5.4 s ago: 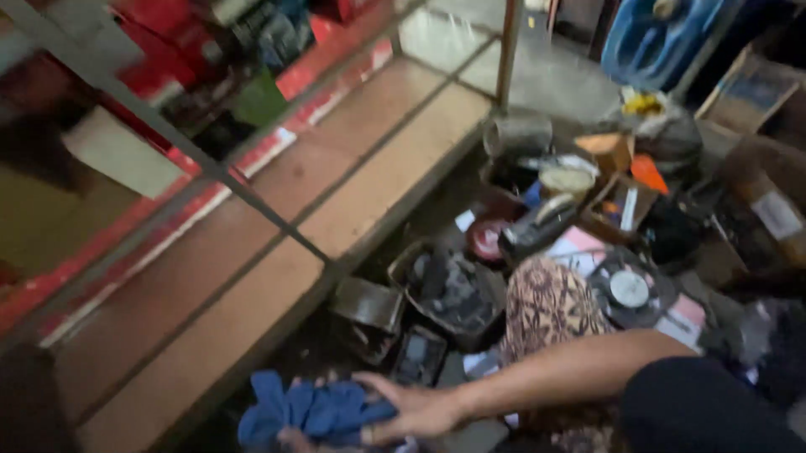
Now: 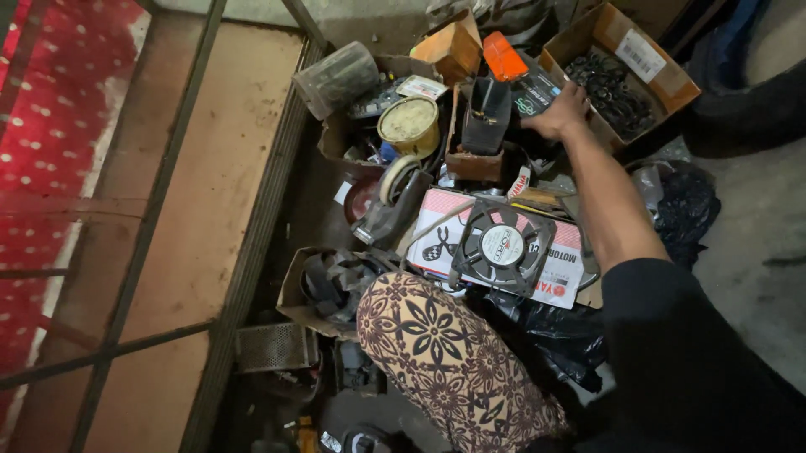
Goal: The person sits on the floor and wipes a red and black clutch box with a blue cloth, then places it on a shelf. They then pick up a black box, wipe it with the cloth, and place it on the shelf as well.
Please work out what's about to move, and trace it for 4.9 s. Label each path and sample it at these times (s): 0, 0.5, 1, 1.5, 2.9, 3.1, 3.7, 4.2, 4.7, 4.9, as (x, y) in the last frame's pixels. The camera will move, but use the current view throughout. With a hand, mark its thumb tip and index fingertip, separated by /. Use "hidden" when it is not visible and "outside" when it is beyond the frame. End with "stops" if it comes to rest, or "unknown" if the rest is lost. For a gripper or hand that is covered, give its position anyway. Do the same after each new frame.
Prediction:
black carburetor box: (534, 93) (566, 86) (364, 260) outside (217, 451) (223, 448) (235, 446) (254, 427) (252, 431) (248, 440)
right hand: (521, 125)/(572, 81) (609, 73)/(664, 25) (372, 304)/(362, 205) outside/(159, 403) outside outside outside outside outside outside

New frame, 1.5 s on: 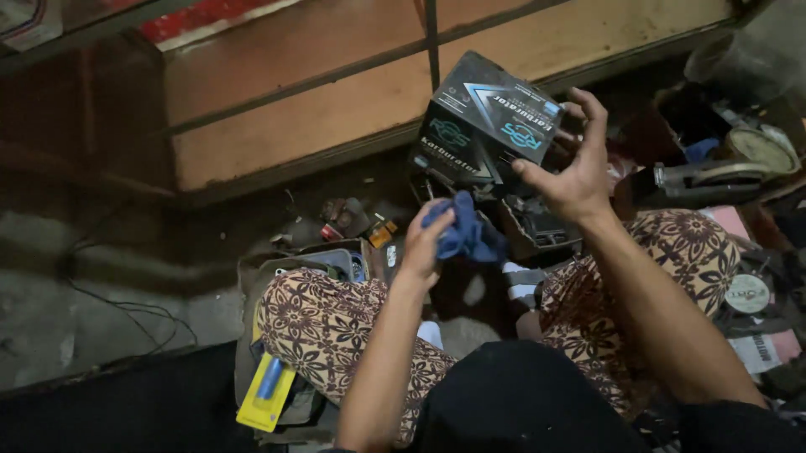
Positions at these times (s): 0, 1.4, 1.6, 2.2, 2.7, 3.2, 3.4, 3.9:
blue cloth: (463, 230) (492, 223) (486, 211) (503, 166) (497, 161) (513, 155) (512, 163) (473, 197)
black carburetor box: (486, 126) (413, 164) (456, 167) (466, 176) (458, 183) (467, 184) stops
left hand: (448, 211)/(449, 198) (422, 200)/(419, 190) (462, 217)/(434, 179) (487, 222)/(451, 182) (474, 225)/(447, 190) (468, 222)/(437, 192) (484, 229)/(445, 190) (457, 219)/(448, 195)
right hand: (520, 167)/(578, 95) (486, 236)/(499, 192) (472, 216)/(479, 182) (479, 190)/(475, 166) (472, 195)/(472, 170) (490, 179)/(497, 146) (493, 173)/(503, 142) (469, 208)/(466, 186)

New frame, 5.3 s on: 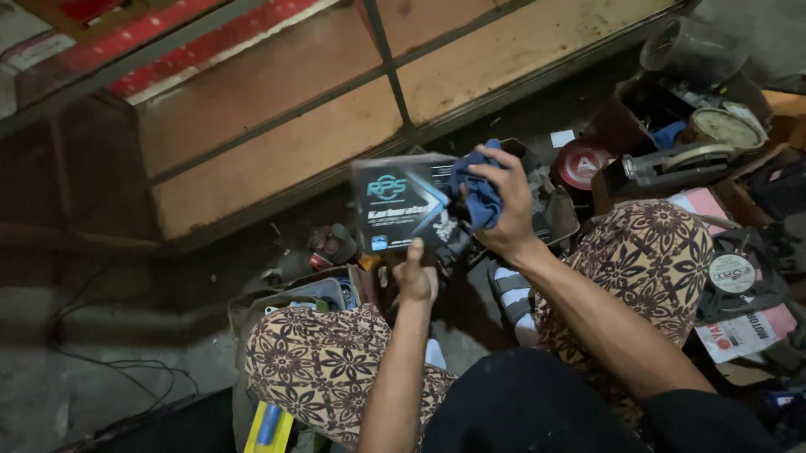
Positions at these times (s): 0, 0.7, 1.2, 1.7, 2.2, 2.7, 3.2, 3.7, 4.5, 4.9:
blue cloth: (479, 186) (454, 227) (448, 244) (457, 231) (542, 134) (546, 170) (483, 207) (490, 193) (489, 238) (477, 260)
black carburetor box: (405, 204) (402, 196) (414, 173) (435, 180) (479, 214) (462, 226) (445, 221) (442, 216) (436, 212) (416, 219)
left hand: (420, 242)/(399, 218) (389, 230)/(391, 215) (421, 239)/(378, 194) (436, 240)/(381, 201) (440, 261)/(412, 202) (412, 236)/(449, 223) (406, 229)/(449, 213) (397, 229)/(435, 209) (402, 242)/(430, 227) (383, 239)/(411, 219)
right hand: (462, 188)/(473, 166) (441, 240)/(441, 211) (439, 255)/(432, 225) (444, 244)/(435, 215) (528, 127)/(543, 113) (537, 162)/(544, 141) (475, 212)/(493, 153) (474, 208)/(481, 180) (470, 239)/(473, 213) (464, 271)/(458, 248)

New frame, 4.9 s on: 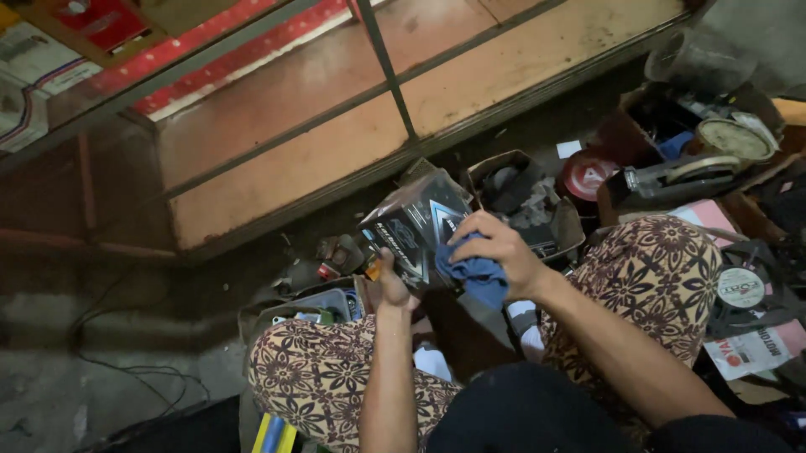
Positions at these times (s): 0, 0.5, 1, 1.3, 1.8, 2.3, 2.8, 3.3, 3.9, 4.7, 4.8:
blue cloth: (475, 268) (471, 262) (492, 232) (495, 234) (494, 218) (507, 227) (485, 265) (504, 237) (467, 279) (469, 263) (481, 247)
black carburetor box: (418, 229) (426, 232) (437, 237) (439, 236) (435, 230) (447, 249) (417, 240) (448, 251) (393, 225) (413, 229) (424, 236)
left hand: (386, 249)/(414, 230) (402, 250)/(424, 239) (421, 261)/(426, 246) (420, 261)/(425, 240) (414, 262)/(422, 247) (416, 276)/(433, 259) (386, 271)/(397, 240) (424, 266)/(434, 247) (357, 257)/(383, 222) (383, 259)/(405, 235) (400, 262)/(413, 242)
right hand: (463, 278)/(456, 256) (462, 256)/(460, 232) (476, 233)/(478, 212) (479, 226)/(485, 208) (475, 227)/(480, 207) (486, 234)/(491, 213) (470, 260)/(470, 244) (476, 243)/(490, 216) (458, 283)/(453, 262) (463, 255)/(458, 233) (465, 252)/(461, 229)

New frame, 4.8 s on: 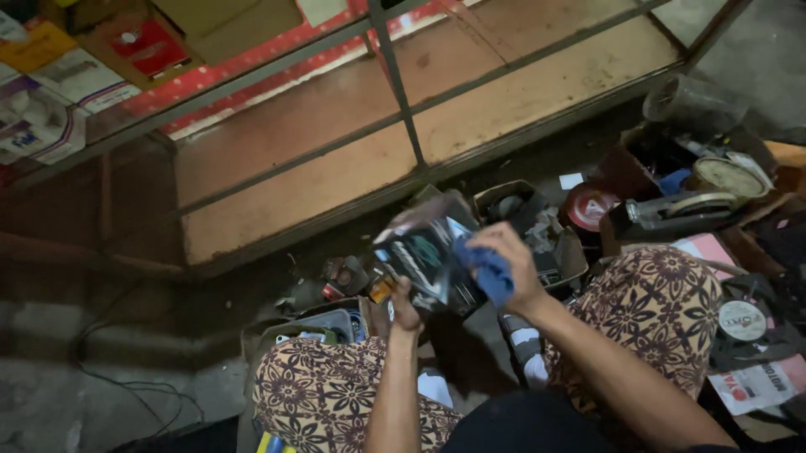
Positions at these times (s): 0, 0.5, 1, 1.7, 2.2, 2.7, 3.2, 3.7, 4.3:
blue cloth: (486, 267) (486, 259) (501, 236) (506, 245) (478, 277) (493, 262) (533, 226) (529, 225) (506, 237)
black carburetor box: (428, 255) (428, 259) (440, 265) (433, 266) (401, 245) (417, 242) (469, 255) (464, 264) (453, 255)
left hand: (404, 280)/(417, 261) (398, 280)/(407, 262) (403, 285)/(421, 266) (385, 287)/(403, 253) (361, 279)/(379, 243) (394, 273)/(390, 252) (445, 286)/(438, 254) (435, 293)/(437, 267) (420, 267)/(417, 254)
right hand: (470, 271)/(467, 249) (468, 252)/(471, 237) (483, 239)/(488, 225) (484, 243)/(483, 229) (463, 277)/(459, 257) (474, 260)/(476, 247) (510, 223)/(514, 212) (507, 222)/(513, 212) (482, 245)/(497, 220)

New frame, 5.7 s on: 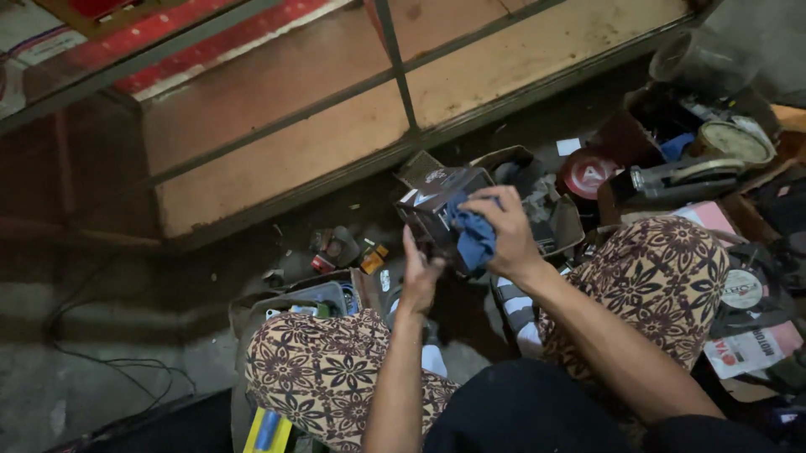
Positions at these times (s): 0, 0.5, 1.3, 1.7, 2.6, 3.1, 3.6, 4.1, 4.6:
blue cloth: (472, 234) (459, 274) (496, 266) (507, 206) (497, 204) (477, 206) (497, 188) (508, 184) (510, 192)
black carburetor box: (447, 219) (439, 228) (439, 238) (463, 259) (461, 264) (446, 260) (454, 259) (461, 260) (448, 242)
left hand: (443, 256)/(409, 220) (417, 245)/(395, 235) (389, 248)/(422, 230) (425, 259)/(448, 249) (436, 251)/(456, 254) (414, 244)/(440, 243) (431, 250)/(439, 235) (438, 274)/(431, 213) (410, 257)/(428, 234)
right hand: (464, 227)/(468, 202) (449, 288)/(433, 279) (474, 260)/(481, 245) (486, 210)/(497, 190) (474, 207)/(485, 194) (457, 213)/(466, 196) (479, 186)/(486, 180) (494, 182)/(497, 179) (494, 187)/(492, 182)

